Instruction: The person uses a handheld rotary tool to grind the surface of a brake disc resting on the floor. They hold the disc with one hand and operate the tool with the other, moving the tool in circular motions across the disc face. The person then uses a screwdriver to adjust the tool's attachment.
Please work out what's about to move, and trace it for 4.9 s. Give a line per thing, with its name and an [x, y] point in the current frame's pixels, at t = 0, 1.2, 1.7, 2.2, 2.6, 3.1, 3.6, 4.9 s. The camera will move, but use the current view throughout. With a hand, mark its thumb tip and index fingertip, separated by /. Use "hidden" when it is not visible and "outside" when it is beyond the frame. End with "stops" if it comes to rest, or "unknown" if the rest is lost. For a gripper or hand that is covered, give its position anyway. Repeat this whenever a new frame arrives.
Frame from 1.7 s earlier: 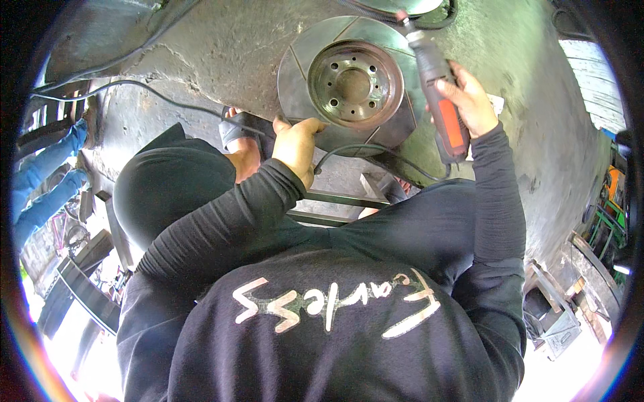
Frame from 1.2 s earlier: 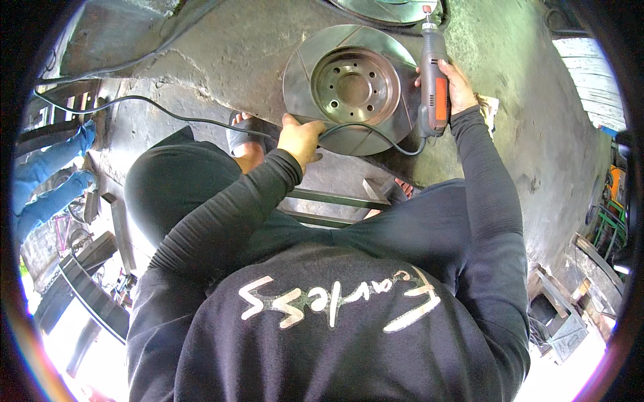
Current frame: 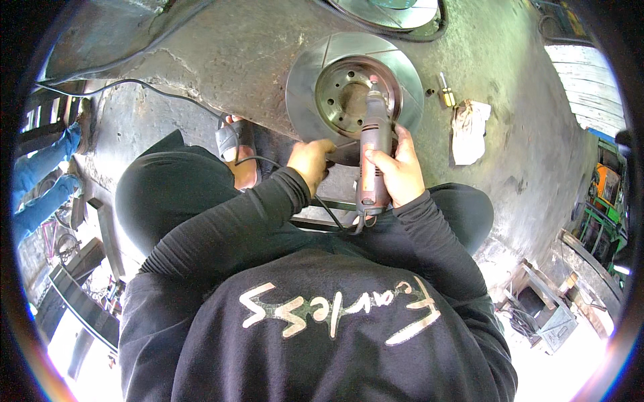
grey and orange corded rotary tool: [375, 149] [364, 143] stops
left hand: [327, 149]/[331, 149] [332, 146]/[337, 148] [340, 140]/[339, 147] [342, 142]/[340, 148] stops
right hand: [369, 149]/[388, 127] [358, 143]/[378, 122] [357, 144]/[376, 124] [356, 142]/[377, 120] [359, 139]/[379, 120] stops

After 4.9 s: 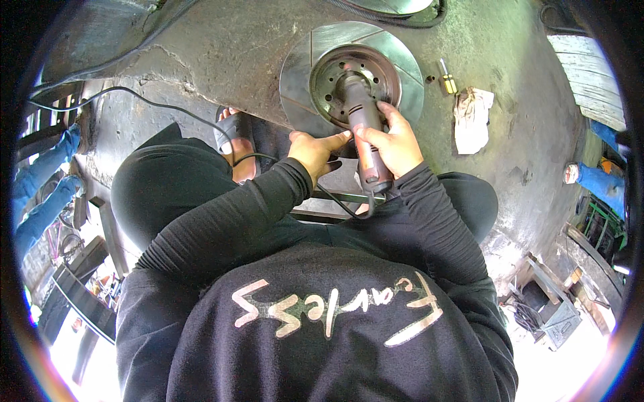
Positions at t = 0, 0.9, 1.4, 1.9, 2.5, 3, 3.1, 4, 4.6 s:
grey and orange corded rotary tool: [363, 129] [366, 127] [364, 130] [364, 132] [366, 138] [405, 111] [416, 103] [366, 120] [365, 119]
left hand: [344, 133]/[339, 138] [345, 133]/[339, 139] [349, 136]/[319, 137] [345, 133]/[334, 139] [347, 134]/[335, 139] [341, 124]/[309, 134] [341, 126]/[297, 123] [349, 106]/[272, 82] [350, 117]/[275, 82]
right hand: [359, 130]/[378, 106] [359, 126]/[377, 105] [359, 129]/[378, 107] [360, 135]/[376, 108] [361, 141]/[376, 111] [401, 122]/[415, 89] [410, 111]/[430, 82] [360, 124]/[377, 98] [362, 124]/[378, 97]

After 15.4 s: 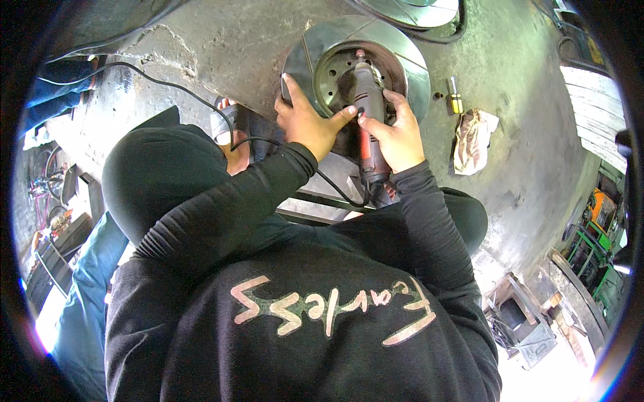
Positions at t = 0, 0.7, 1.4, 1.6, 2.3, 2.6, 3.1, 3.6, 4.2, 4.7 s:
grey and orange corded rotary tool: [370, 117] [363, 127] [364, 128] [368, 126] [373, 122] [366, 124] [366, 122] [371, 116] [375, 123] [374, 122]
right hand: [360, 123]/[379, 95] [358, 128]/[376, 98] [358, 132]/[377, 101] [362, 128]/[380, 103] [362, 126]/[382, 98] [360, 126]/[380, 97] [358, 127]/[376, 97] [360, 123]/[377, 94] [371, 128]/[374, 92] [371, 128]/[373, 90]

